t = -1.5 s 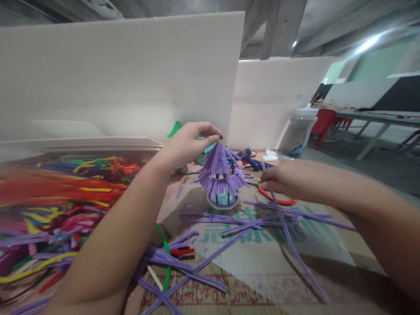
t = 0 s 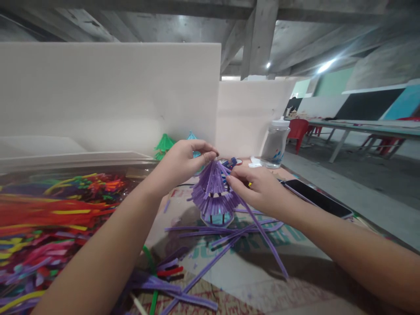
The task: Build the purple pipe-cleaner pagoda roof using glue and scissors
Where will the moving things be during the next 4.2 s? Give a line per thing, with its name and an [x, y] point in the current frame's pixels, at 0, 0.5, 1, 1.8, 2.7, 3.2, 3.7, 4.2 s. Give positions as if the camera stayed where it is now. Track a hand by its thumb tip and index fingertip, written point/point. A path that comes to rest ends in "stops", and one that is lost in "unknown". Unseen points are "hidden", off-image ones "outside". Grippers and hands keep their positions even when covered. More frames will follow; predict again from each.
purple pipe-cleaner pagoda: [215, 192] [216, 194] [215, 195] [214, 198] [207, 190] [206, 190] [205, 190] [196, 192]
long purple pipe cleaner: [255, 220] [262, 225] [258, 220] [251, 222] [226, 224] [225, 224] [222, 220] [209, 223]
left hand: [217, 155]/[217, 158] [220, 156]/[221, 159] [220, 155]/[221, 157] [224, 158]/[220, 161] [211, 155]/[209, 155] [211, 155]/[210, 155] [207, 154]/[205, 155] [197, 153]/[197, 151]
right hand: [228, 178]/[243, 190] [228, 179]/[242, 190] [227, 176]/[242, 188] [224, 179]/[238, 190] [212, 200]/[215, 213] [210, 199]/[215, 215] [220, 191]/[233, 207] [218, 207]/[214, 206]

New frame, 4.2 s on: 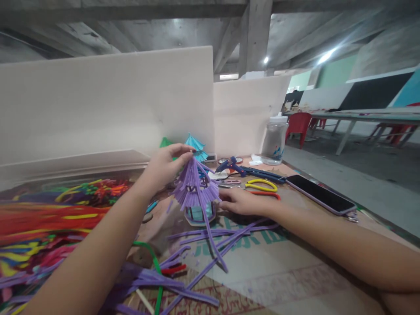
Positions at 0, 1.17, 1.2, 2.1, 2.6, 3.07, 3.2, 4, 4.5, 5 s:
purple pipe-cleaner pagoda: [196, 192] [199, 196] [200, 195] [202, 195] [202, 194] [202, 194] [202, 194] [202, 194] [201, 196] [202, 198]
long purple pipe cleaner: [206, 220] [200, 233] [200, 233] [200, 232] [200, 231] [194, 232] [198, 232] [198, 232] [195, 237] [204, 244]
left hand: [194, 155]/[195, 152] [196, 195]/[198, 166] [196, 195]/[198, 166] [194, 193]/[196, 165] [201, 198]/[194, 164] [195, 195]/[196, 164] [198, 196]/[197, 164] [193, 190]/[196, 164] [192, 180]/[193, 165] [200, 168]/[197, 173]

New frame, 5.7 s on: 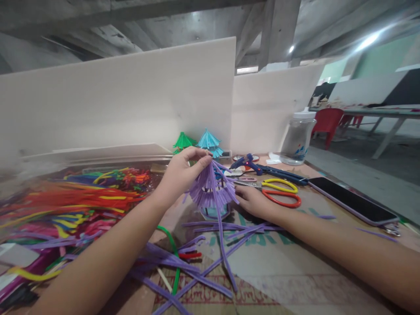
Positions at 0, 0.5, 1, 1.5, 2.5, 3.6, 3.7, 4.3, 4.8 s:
long purple pipe cleaner: [220, 227] [230, 220] [228, 211] [231, 210] [228, 211] stops
smartphone in a purple case: [351, 200] [351, 200] [351, 200] [342, 195] [286, 205] [290, 211] [289, 211] [287, 205] [308, 181]
left hand: [211, 157]/[210, 158] [211, 156]/[206, 162] [209, 155]/[204, 159] [210, 157]/[210, 155] [206, 154]/[211, 150] [207, 156]/[202, 153] stops
right hand: [232, 195]/[230, 200] [236, 186]/[219, 176] [258, 171]/[247, 161] [326, 189]/[329, 181] [274, 207]/[278, 186] [288, 235]/[283, 188] [286, 244]/[282, 191] [293, 221]/[283, 186] [309, 197]/[309, 166]

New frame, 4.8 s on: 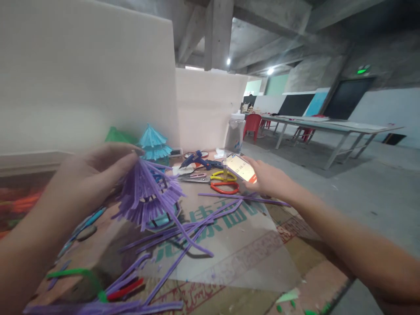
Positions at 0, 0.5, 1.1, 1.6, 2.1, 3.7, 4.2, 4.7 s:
long purple pipe cleaner: [171, 214] [172, 214] [163, 220] [152, 234] [164, 233] [159, 240] stops
smartphone in a purple case: [241, 170] [260, 176] [259, 179] stops
left hand: [142, 158]/[141, 154] [141, 157]/[140, 155] [132, 152]/[134, 152] [138, 153]/[139, 153] [144, 159]/[148, 157] [146, 162]/[148, 158] [147, 164]/[145, 166] [147, 165]/[147, 169]
right hand: [243, 183]/[242, 157] [255, 180]/[258, 164] [198, 193]/[195, 189] [172, 208]/[171, 212] unknown

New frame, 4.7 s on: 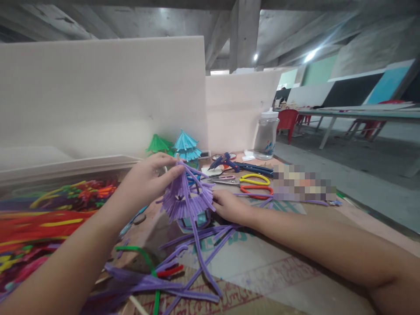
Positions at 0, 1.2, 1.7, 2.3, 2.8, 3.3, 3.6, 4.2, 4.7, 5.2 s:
long purple pipe cleaner: [196, 234] [196, 234] [194, 236] [194, 226] stops
left hand: [186, 166]/[184, 169] [185, 167]/[182, 166] [175, 164]/[176, 156] [182, 174]/[189, 165] [186, 175]/[190, 160] [158, 154]/[161, 172] [177, 169]/[174, 177] [187, 180]/[191, 167] [179, 172]/[193, 166] [180, 173]/[193, 168]

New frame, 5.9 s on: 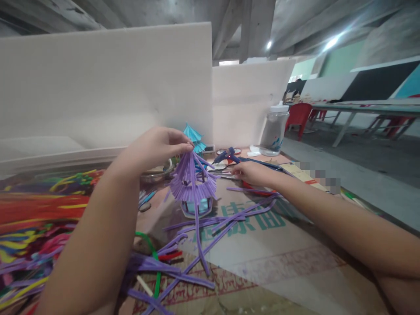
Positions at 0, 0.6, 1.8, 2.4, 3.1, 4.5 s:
purple pipe-cleaner pagoda: [194, 182] [189, 182] [193, 185] [192, 174] [193, 174] [194, 178]
long purple pipe cleaner: [197, 216] [202, 211] [180, 214] [217, 168] [217, 176] [210, 189]
small metal thread snips: [224, 172] [221, 170] [173, 178] [226, 146] hidden hidden
left hand: [194, 148]/[189, 153] [189, 147]/[187, 151] [198, 149]/[198, 152] [187, 135]/[183, 141] [192, 139]/[187, 145] [197, 144]/[192, 149]
right hand: [236, 176]/[232, 178] [228, 173]/[227, 175] [213, 174]/[207, 171] [235, 149]/[236, 147] [208, 163]/[210, 172] [202, 172]/[207, 190]

